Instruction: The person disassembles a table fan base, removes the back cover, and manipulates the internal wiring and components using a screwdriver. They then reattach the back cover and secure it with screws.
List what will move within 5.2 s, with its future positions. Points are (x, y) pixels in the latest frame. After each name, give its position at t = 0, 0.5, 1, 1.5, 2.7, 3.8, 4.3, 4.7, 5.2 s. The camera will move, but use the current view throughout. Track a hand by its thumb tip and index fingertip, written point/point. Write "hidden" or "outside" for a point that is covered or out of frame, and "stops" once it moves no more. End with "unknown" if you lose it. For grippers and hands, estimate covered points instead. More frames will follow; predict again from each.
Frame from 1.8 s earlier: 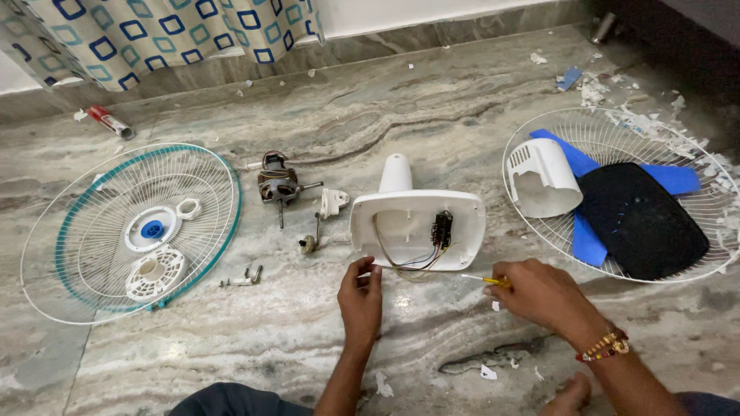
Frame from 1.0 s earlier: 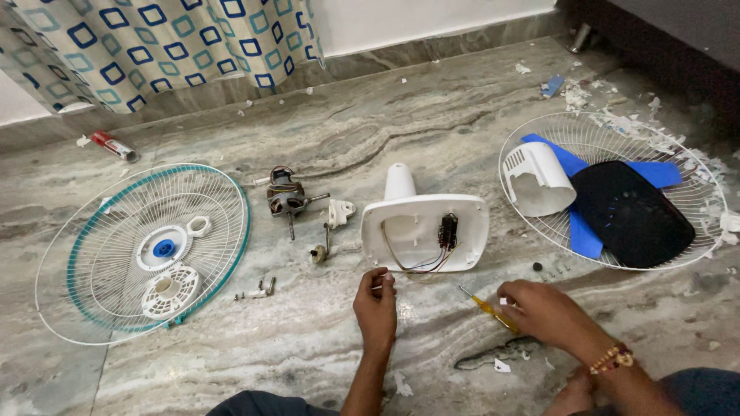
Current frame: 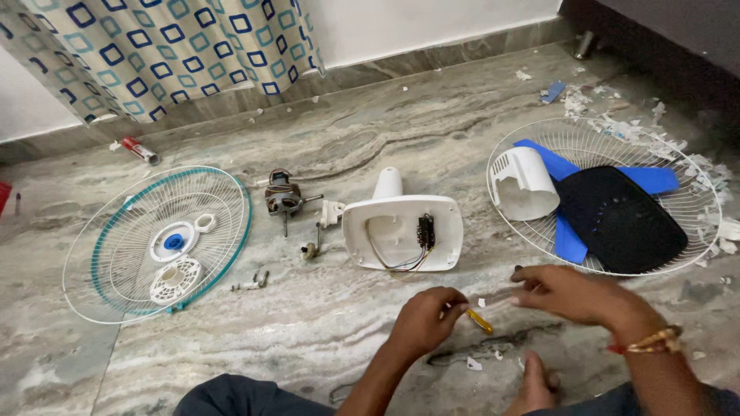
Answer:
black vented base cover: (620, 220) (620, 220) (611, 219) (621, 215) (449, 246) (403, 326) (402, 315) (397, 297) (377, 273)
left hand: (464, 309)/(463, 303) (577, 256)/(568, 242) (591, 234)/(563, 228) (608, 228)/(600, 239) (412, 287)/(416, 291) (341, 331)/(337, 316) (335, 334)/(337, 317) (335, 318)/(329, 281) (306, 269)/(304, 258)
right hand: (515, 303)/(520, 283) (633, 213)/(637, 225) (663, 207)/(665, 222) (661, 211)/(662, 225) (516, 249)/(510, 229) (453, 303)/(454, 293) (457, 290)/(461, 273) (459, 283)/(460, 261) (454, 268)/(442, 276)

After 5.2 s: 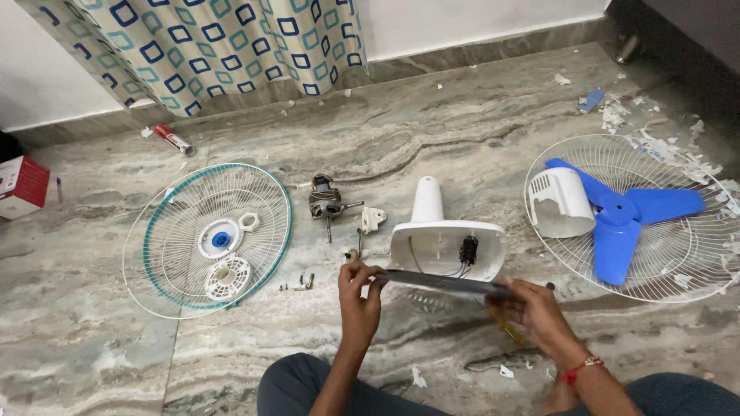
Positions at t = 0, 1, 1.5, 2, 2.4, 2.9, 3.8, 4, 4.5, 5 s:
black vented base cover: (444, 284) (445, 263) (449, 256) stops
white fan base with neck: (445, 240) (445, 240) (445, 240) (445, 240) (445, 240) (445, 240) (445, 240) (445, 240) (445, 240) (440, 225)
left hand: (381, 280)/(380, 270) (398, 248)/(390, 245) (399, 242)/(390, 240) (398, 239)/(386, 232) (398, 238)/(387, 232) (397, 239)/(385, 234) (397, 236)/(386, 228) (395, 235)/(388, 227) (396, 237)/(395, 220) (397, 244)/(396, 227)
right hand: (513, 281)/(498, 286) (501, 265)/(508, 256) (505, 263)/(508, 253) (500, 264)/(504, 250) (497, 262)/(505, 251) (495, 263)/(502, 258) (502, 258)/(504, 252) (501, 258)/(504, 253) (492, 254)/(504, 231) (497, 252)/(504, 236)

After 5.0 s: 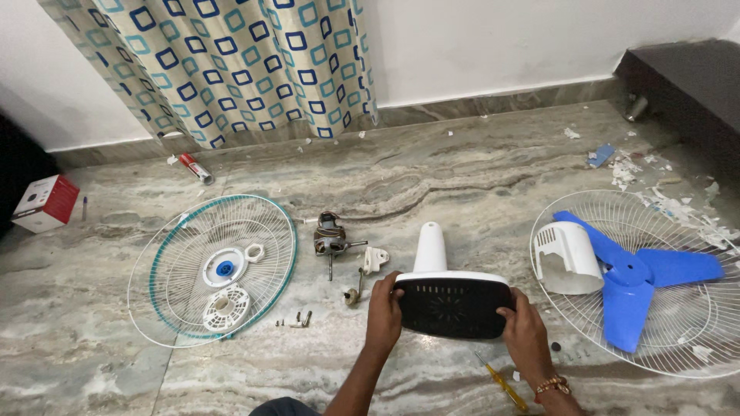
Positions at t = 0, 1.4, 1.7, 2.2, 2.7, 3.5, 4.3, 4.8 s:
black vented base cover: (452, 307) (455, 309) (457, 310) (458, 305) (460, 269) (464, 261) (470, 260) (471, 260)
left hand: (399, 290)/(399, 272) (429, 341)/(399, 288) (441, 342)/(400, 295) (445, 335)/(400, 295) (448, 323)/(386, 261) (460, 319)/(387, 253) (453, 313)/(393, 251) (446, 311)/(397, 250)
right hand: (503, 307)/(511, 289) (493, 332)/(509, 308) (492, 333)/(510, 307) (479, 333)/(508, 300) (488, 311)/(515, 273) (493, 316)/(539, 262) (497, 319)/(547, 266) (504, 307)/(542, 266)

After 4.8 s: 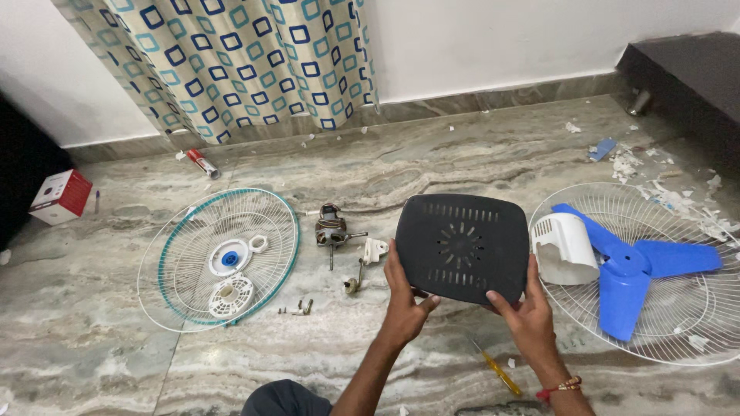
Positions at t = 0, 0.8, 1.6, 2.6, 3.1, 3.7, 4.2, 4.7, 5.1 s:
black vented base cover: (461, 247) (462, 248) (444, 272) (454, 294) (455, 303) (454, 306) (447, 304) (444, 313) (449, 312)
white fan base with neck: hidden hidden (442, 225) (442, 253) (444, 269) (441, 273) (433, 268) (429, 277) (433, 274)
left hand: (437, 296)/(390, 237) (446, 288)/(426, 268) (433, 309)/(415, 289) (420, 298)/(394, 273) (419, 287)/(422, 268) (419, 293)/(421, 272) (412, 293)/(414, 273) (404, 299)/(409, 277) (406, 298)/(414, 271)
right hand: (493, 294)/(532, 254) (480, 300)/(498, 276) (483, 306)/(492, 284) (487, 300)/(505, 280) (483, 301)/(509, 272) (492, 292)/(493, 265) (516, 319)/(514, 306) (555, 321)/(558, 315) (561, 321)/(564, 317)

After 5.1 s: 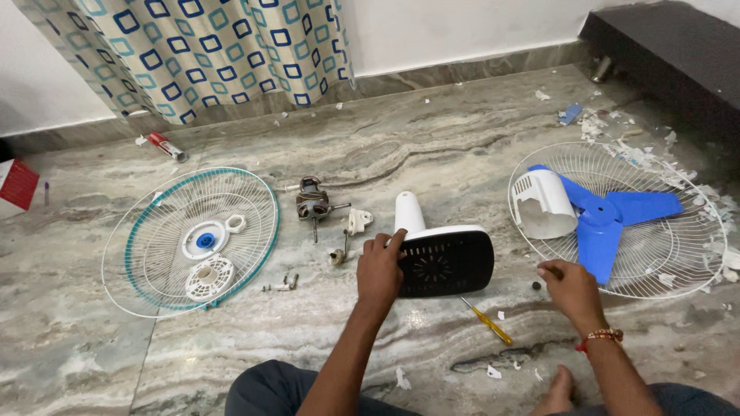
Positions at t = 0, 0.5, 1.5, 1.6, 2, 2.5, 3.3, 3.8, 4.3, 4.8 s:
small black rubber foot: (536, 285) (536, 285) (537, 286) (533, 281) (521, 270) (493, 276) (448, 289) (439, 293) (432, 294) (430, 296)
left hand: (396, 258)/(404, 231) (375, 270)/(354, 240) (372, 283)/(358, 263) (373, 283)/(358, 263) (370, 285)/(358, 264) (411, 297)/(403, 280) (442, 305)/(440, 287) (439, 303)/(438, 289) (429, 296)/(430, 294) (424, 300)/(426, 300)
right hand: (542, 270)/(543, 267) (540, 268)/(542, 263) (532, 292)/(535, 281) (529, 288)/(532, 275) (520, 276)/(519, 264) (497, 284)/(491, 268) (460, 293)/(458, 284) (453, 302)/(446, 290) (454, 299)/(448, 290) (468, 291)/(469, 285)

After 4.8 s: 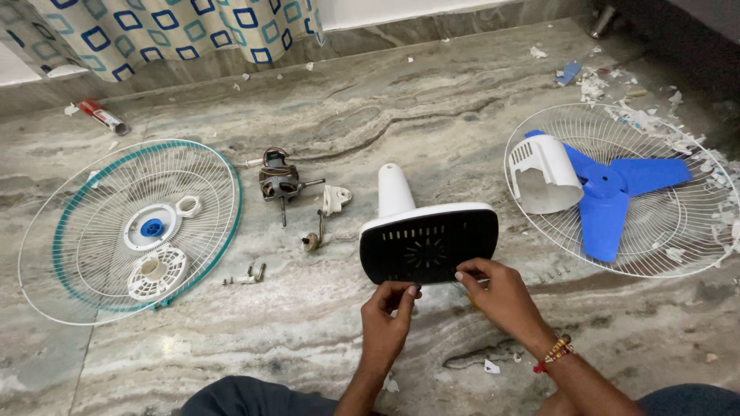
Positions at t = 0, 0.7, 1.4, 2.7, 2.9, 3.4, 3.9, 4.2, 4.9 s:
yellow-handled screwdriver: hidden (471, 298) (531, 306) stops
small black rubber foot: (417, 285) (417, 281) (423, 290) (395, 273) (388, 272) (387, 269) (388, 270) (391, 272) (382, 275)
left hand: (410, 289)/(412, 288) (418, 288)/(416, 278) (424, 295)/(421, 288) (391, 277)/(395, 273) (384, 277)/(389, 271) (385, 277)/(384, 266) (386, 278)/(385, 266) (388, 279)/(387, 266) (379, 281)/(379, 271)
right hand: (460, 277)/(460, 269) (472, 308)/(476, 296) (525, 299)/(526, 290) (552, 268)/(555, 262) (557, 269)/(558, 266) (566, 273)/(569, 269) (549, 275)/(555, 275) (548, 277)/(551, 277) (510, 240)/(511, 237)

